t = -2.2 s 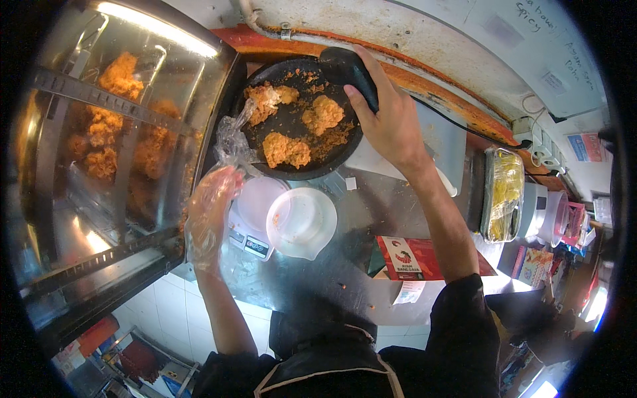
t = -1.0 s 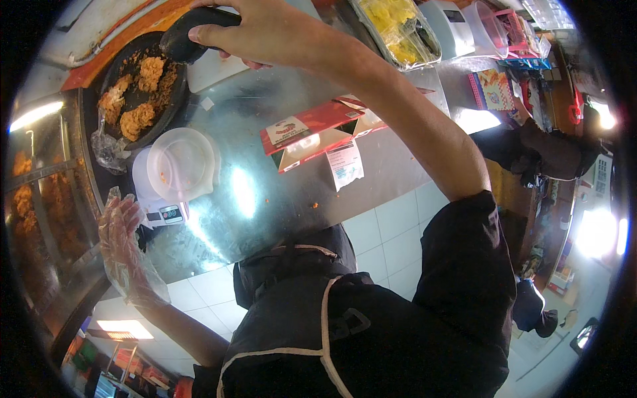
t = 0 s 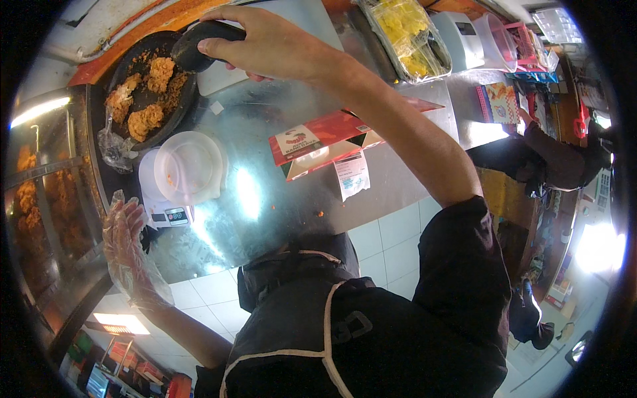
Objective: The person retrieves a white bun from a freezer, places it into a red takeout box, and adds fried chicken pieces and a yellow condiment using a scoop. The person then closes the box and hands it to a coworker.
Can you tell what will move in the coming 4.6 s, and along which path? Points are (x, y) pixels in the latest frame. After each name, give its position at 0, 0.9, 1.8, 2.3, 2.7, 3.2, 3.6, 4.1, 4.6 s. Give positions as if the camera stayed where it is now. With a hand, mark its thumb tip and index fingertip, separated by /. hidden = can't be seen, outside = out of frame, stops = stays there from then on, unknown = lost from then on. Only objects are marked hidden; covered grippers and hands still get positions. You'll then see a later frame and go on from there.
black stone pestle: (202, 44) (157, 62) (147, 79) (139, 120) (154, 113) (131, 110) (151, 119) (153, 82) (191, 27)
left hand: (118, 218)/(119, 202) (125, 221)/(130, 211) (128, 225)/(133, 215) (130, 232)/(134, 221) (124, 237)/(129, 226) (124, 235)/(130, 223) (116, 210)/(121, 198) (105, 100)/(107, 98) (166, 64)/(149, 83)
right hand: (201, 52)/(211, 26) (162, 76)/(156, 55) (155, 94)/(145, 77) (145, 122)/(136, 107) (160, 119)/(158, 102) (136, 121)/(130, 104) (150, 119)/(147, 102) (157, 85)/(156, 67) (188, 26)/(195, 16)

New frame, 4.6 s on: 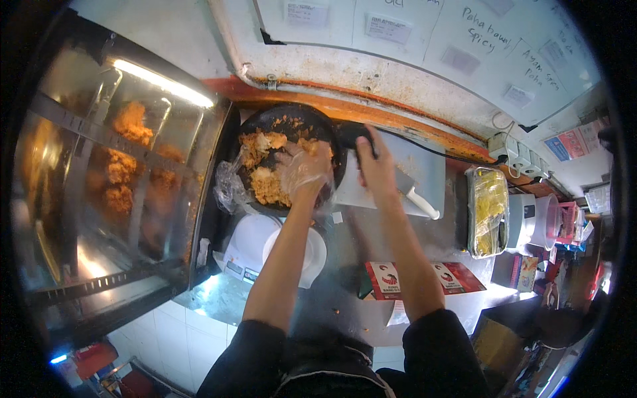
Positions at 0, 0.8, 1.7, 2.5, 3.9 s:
black stone pestle: (356, 137) (374, 150) (305, 143) stops
fried chicken piece: (317, 149) (315, 169) (373, 352) (440, 268) (456, 278)
red takeout box: (458, 279) (458, 279) (458, 279) (435, 264) (453, 272)
left hand: (315, 148)/(286, 148) (318, 156)/(317, 155) (372, 324)/(385, 328) (446, 260)/(444, 252) (300, 174)/(269, 155)
right hand: (358, 139)/(362, 127) (376, 150)/(381, 134) (458, 301)/(462, 293) (442, 273)/(444, 267) (467, 290)/(465, 283)

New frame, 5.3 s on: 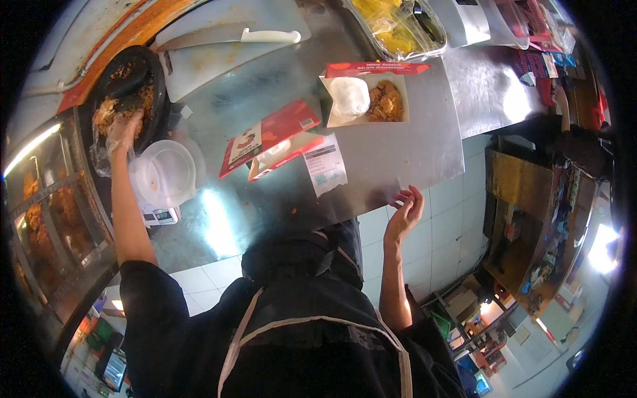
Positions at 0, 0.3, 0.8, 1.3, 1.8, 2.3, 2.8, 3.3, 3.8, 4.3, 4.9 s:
fried chicken piece: (129, 124) (130, 123) (124, 130) (180, 230) (272, 154) (287, 107) hidden hidden hidden (282, 136) (282, 136)
red takeout box: (276, 144) (276, 144) (276, 144) (276, 141) (262, 126) (250, 125) (249, 118) (250, 124) (260, 137) (260, 136) (277, 140)
left hand: (140, 111)/(117, 114) (143, 111)/(125, 108) (122, 112)/(125, 112) (147, 230)/(172, 192) (261, 144)/(284, 127) (303, 110)/(287, 97) (302, 120)/(294, 105) (299, 129)/(299, 115) (298, 144)/(300, 126) (263, 167)/(236, 146) (353, 98)/(338, 75)
right hand: (410, 198)/(409, 186) (407, 194)/(404, 183) (406, 193)/(404, 182) (329, 128)/(326, 115) (303, 131)/(310, 129) (311, 128)/(313, 126) (313, 127)/(314, 125) (316, 126)/(312, 122) (320, 134)/(317, 121) (337, 141)/(336, 126) (411, 33)/(413, 30)

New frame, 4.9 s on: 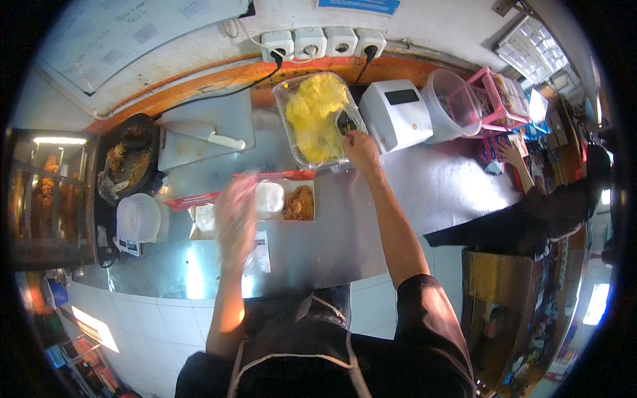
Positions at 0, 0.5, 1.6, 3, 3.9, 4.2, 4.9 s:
black serving scoop: (346, 125) (339, 120) (335, 143) (345, 190) (258, 205) (255, 203) (252, 199)
left hand: (252, 197)/(248, 178) (290, 146)/(282, 142) (285, 153)/(274, 141) (256, 213)/(252, 203) (254, 220)/(245, 201) (255, 222)/(248, 204) (261, 223)/(244, 201)
right hand: (346, 140)/(351, 138) (338, 131)/(341, 120) (335, 148)/(339, 153) (358, 197)/(348, 191) (285, 220)/(265, 195) (282, 221)/(264, 195) (269, 222)/(268, 193)

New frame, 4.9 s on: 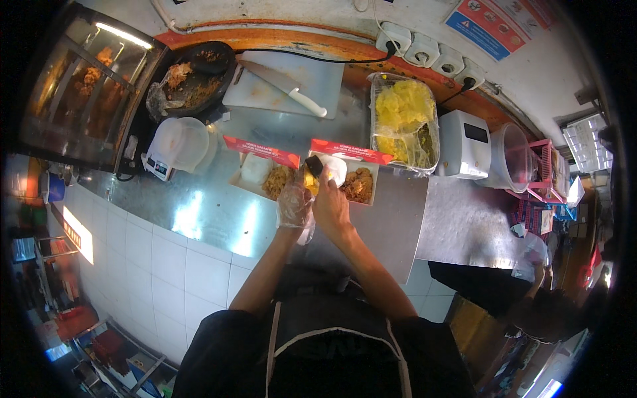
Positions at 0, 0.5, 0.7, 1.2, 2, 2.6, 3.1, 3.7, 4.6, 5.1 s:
black serving scoop: (316, 168) (339, 178) (319, 174) (383, 179) (411, 128) (395, 130) (407, 145) (413, 147) stops
left hand: (311, 195)/(303, 167) (310, 189)/(303, 167) (307, 181)/(301, 170) (304, 190)/(300, 179) (351, 127)/(349, 126) (360, 131)/(353, 126) (366, 122)/(362, 114) (399, 133)/(397, 126) stops
right hand: (321, 197)/(331, 169) (338, 207)/(351, 180) (323, 206)/(333, 175) (384, 201)/(394, 184) (405, 143)/(413, 127) (405, 144)/(402, 142) (408, 152)/(399, 153) (420, 156)/(411, 150) stops

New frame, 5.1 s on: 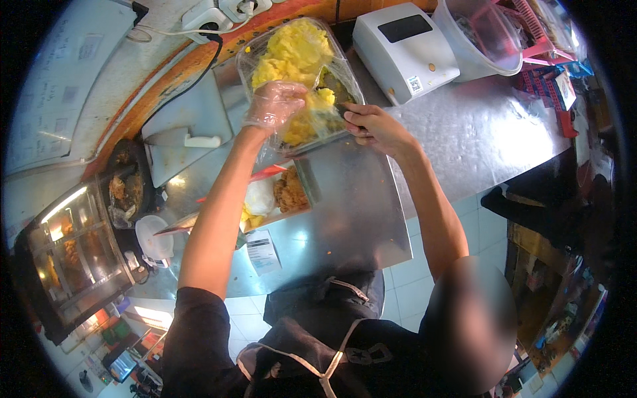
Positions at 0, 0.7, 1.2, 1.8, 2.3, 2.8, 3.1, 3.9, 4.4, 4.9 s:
red takeout box: (182, 228) (182, 228) (182, 228) (182, 228) (182, 228) (208, 218) (205, 215) (195, 226) (186, 231) (193, 223)
black serving scoop: (336, 104) (341, 109) (351, 103) (349, 101) (255, 226) (204, 224) stops
left hand: (302, 103)/(304, 92) (306, 102)/(307, 98) (315, 114)/(318, 102) (317, 127)/(318, 101) (195, 245)/(193, 240) (207, 232)/(203, 223) (215, 236)/(206, 223) (212, 240)/(195, 229) (201, 244)/(191, 229) (210, 240)/(195, 227)
right hand: (346, 115)/(338, 108) (350, 117)/(342, 119) (365, 116)/(357, 120) (366, 117)/(355, 119) (279, 244)/(273, 234) (221, 236)/(207, 219) (230, 244)/(207, 221) (223, 245)/(204, 223) (223, 246)/(200, 228) (225, 250)/(204, 229)

